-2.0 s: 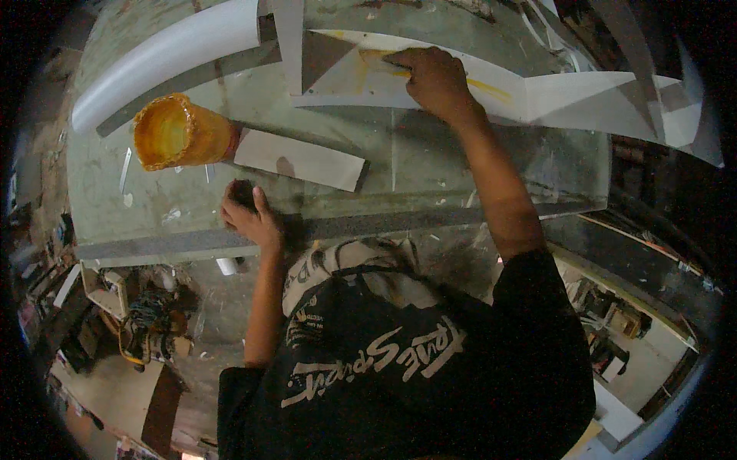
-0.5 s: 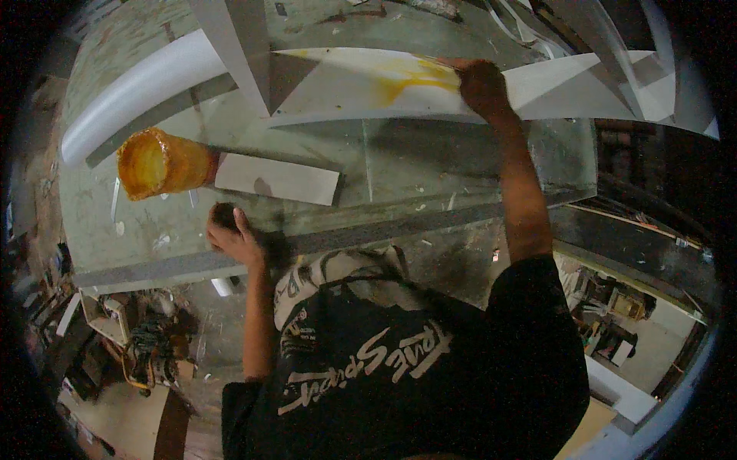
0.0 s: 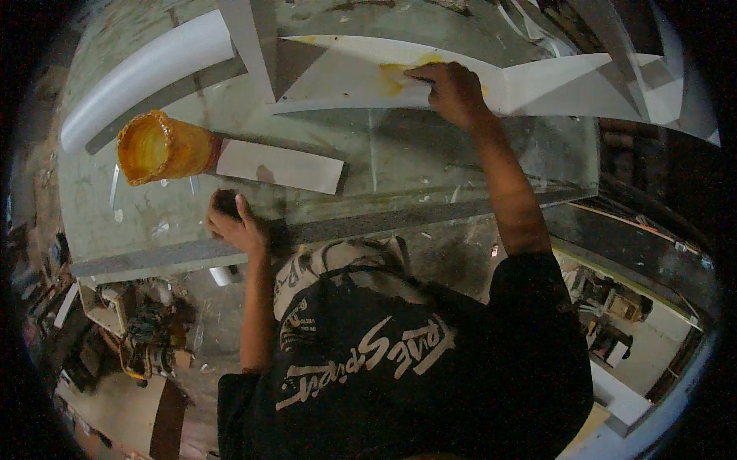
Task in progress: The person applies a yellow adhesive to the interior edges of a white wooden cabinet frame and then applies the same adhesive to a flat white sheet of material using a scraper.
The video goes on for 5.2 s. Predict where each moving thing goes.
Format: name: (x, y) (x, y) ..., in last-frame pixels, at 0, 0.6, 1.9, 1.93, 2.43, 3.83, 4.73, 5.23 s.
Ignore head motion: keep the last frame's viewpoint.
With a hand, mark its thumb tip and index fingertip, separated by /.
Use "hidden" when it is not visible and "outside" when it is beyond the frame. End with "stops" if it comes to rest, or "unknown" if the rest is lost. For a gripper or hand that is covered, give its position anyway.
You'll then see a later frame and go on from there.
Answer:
glue-covered white scraper: (405, 75) (471, 51) (461, 87) (460, 87) (464, 91) (410, 48) (526, 51) (463, 86)
right hand: (433, 88)/(412, 72) (492, 59)/(486, 51) (487, 104)/(468, 86) (487, 103)/(467, 86) (494, 95)/(480, 84) (435, 60)/(413, 46) (541, 62)/(538, 53) (480, 100)/(467, 81)

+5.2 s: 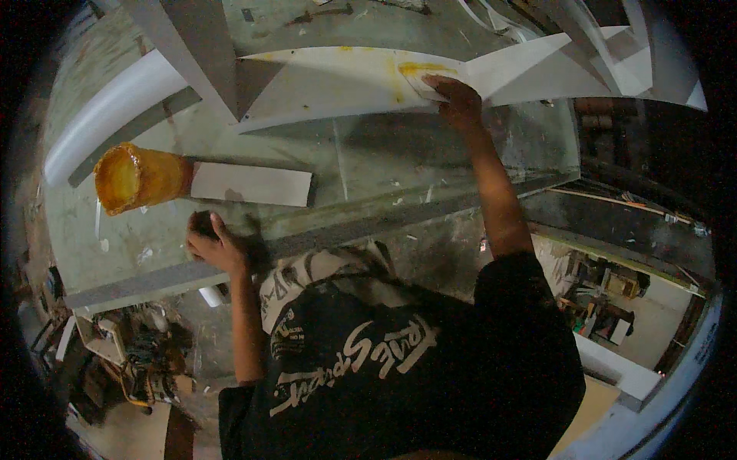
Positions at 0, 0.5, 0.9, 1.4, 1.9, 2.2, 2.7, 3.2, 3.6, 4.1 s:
glue-covered white scraper: (426, 85) (428, 89) (429, 71) (422, 91) (473, 46) (430, 66) (428, 63) (422, 65) (410, 92) (374, 43)
right hand: (445, 98)/(429, 80) (448, 104)/(434, 86) (441, 73)/(431, 65) (450, 99)/(432, 91) (491, 56)/(482, 42) (449, 77)/(440, 66) (444, 73)/(432, 61) (436, 71)/(424, 60) (430, 93)/(418, 90) (403, 50)/(389, 39)

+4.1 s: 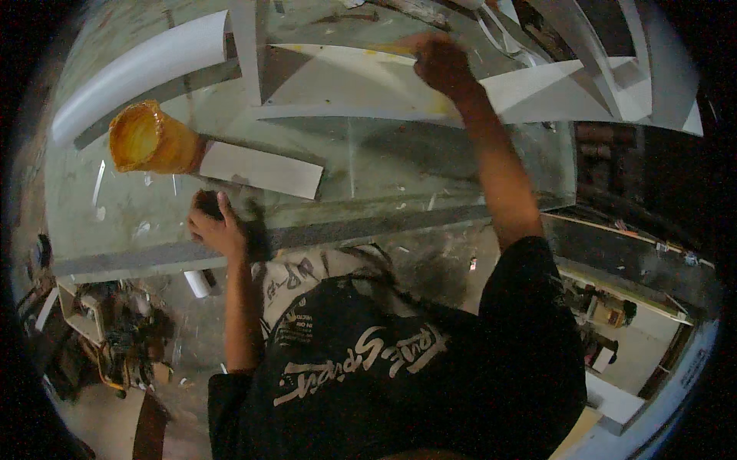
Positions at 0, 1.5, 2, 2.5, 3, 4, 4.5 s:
glue-covered white scraper: (397, 49) (489, 82) (454, 86) (458, 114) (500, 106) (481, 91) (487, 88)
right hand: (424, 60)/(412, 47) (500, 95)/(495, 81) (463, 98)/(457, 82) (479, 127)/(462, 109) (503, 104)/(505, 93) (474, 80)/(485, 74) (489, 84)/(496, 77)

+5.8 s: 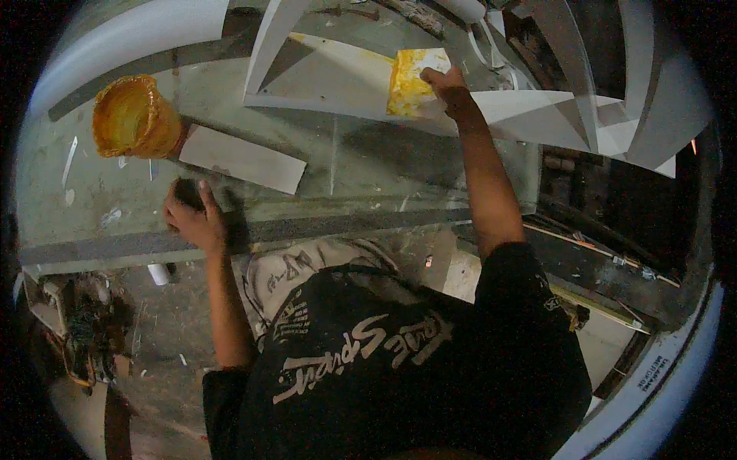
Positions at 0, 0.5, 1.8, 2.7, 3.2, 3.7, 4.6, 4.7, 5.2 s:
glue-covered white scraper: (416, 83) (361, 63) (452, 191) (433, 256) (432, 265) (441, 257) (452, 185) (447, 180) (414, 207)
curled white laminate sheet: (124, 34) (124, 34) (124, 34) (124, 34) (124, 34) (124, 34) (124, 34) (124, 34) (110, 39)
left hand: (204, 182)/(180, 186) (206, 179)/(181, 179) (341, 167)/(353, 127) (358, 151)/(352, 105) (345, 156)/(343, 115) (330, 147)/(332, 120) (271, 202)/(271, 195) (224, 221)/(218, 217) (109, 58)/(104, 13)
right hand: (423, 76)/(425, 75) (364, 46)/(364, 47) (467, 196)/(458, 184) (428, 258)/(423, 252) (423, 270)/(419, 263) (452, 261)/(446, 246) (478, 195)/(467, 155) (472, 193)/(460, 151) (458, 222)/(453, 152)

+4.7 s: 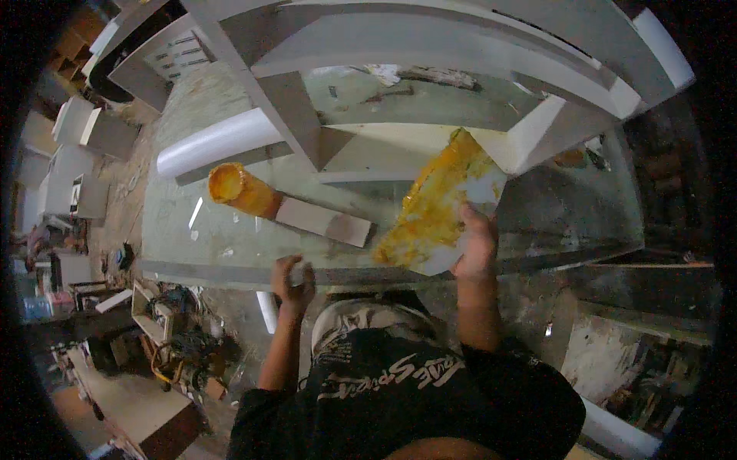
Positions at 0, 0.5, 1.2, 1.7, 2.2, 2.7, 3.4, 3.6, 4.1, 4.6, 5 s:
glue-covered white scraper: (443, 207) (374, 222) (325, 189) (329, 179) (276, 175) (174, 200) (107, 238) (107, 191) (99, 180) (91, 178) (73, 170)
curled white laminate sheet: (219, 141) (214, 144) (221, 183) (136, 164) (103, 255) (120, 280) (82, 267) (82, 245) (61, 171) (64, 144) (77, 112)
left hand: (302, 264)/(295, 260) (216, 156)/(202, 126) (221, 191)/(213, 159) (147, 200)/(134, 189) (121, 286)/(117, 278) (130, 308)/(128, 305) (80, 270)/(78, 274) (73, 234)/(70, 231) (55, 157)/(61, 148) (45, 114)/(52, 99) (64, 75)/(67, 72)
right hand: (465, 212)/(455, 180) (387, 220)/(401, 177) (325, 185)/(356, 146) (329, 180)/(347, 150) (277, 164)/(282, 152) (167, 195)/(178, 177) (98, 232)/(103, 224) (98, 196)/(106, 183) (87, 184)/(102, 169) (81, 182)/(95, 169) (65, 173)/(76, 162)

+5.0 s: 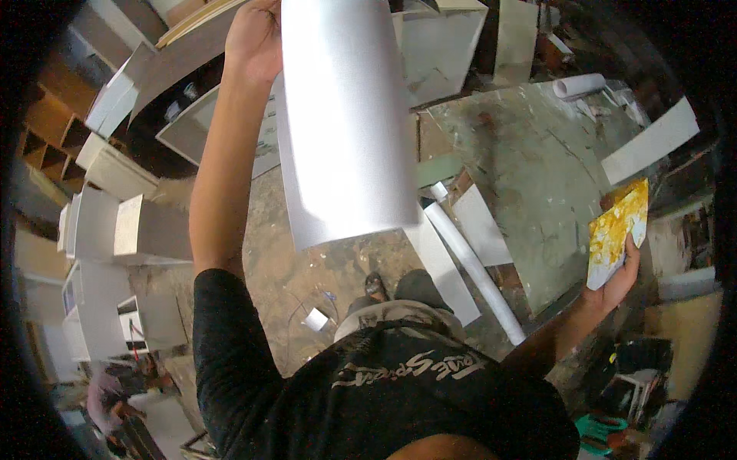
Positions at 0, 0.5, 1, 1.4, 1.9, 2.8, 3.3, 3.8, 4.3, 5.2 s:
glue-covered white scraper: (617, 231) (619, 228) (620, 236) (616, 229) (606, 185) (550, 237) (556, 222) (555, 227) (553, 235) (548, 233)
curled white laminate sheet: (346, 121) (442, 19) (498, 46) (508, 35) (553, 63) (519, 150) (513, 146) (509, 151) (580, 106) (525, 170)
left hand: outside outside outside outside (547, 46)/(553, 47) (511, 157)/(516, 147) (510, 161)/(526, 145) (520, 139)/(515, 143) (570, 73)/(574, 84) (488, 149)/(489, 162)
right hand: (631, 236)/(621, 216) (630, 229)/(625, 218) (631, 237)/(628, 236) (626, 230)/(627, 232) (615, 189)/(619, 197) (568, 233)/(564, 258) (576, 216)/(568, 243) (572, 224)/(565, 247) (563, 233)/(563, 254) (561, 231)/(559, 252)

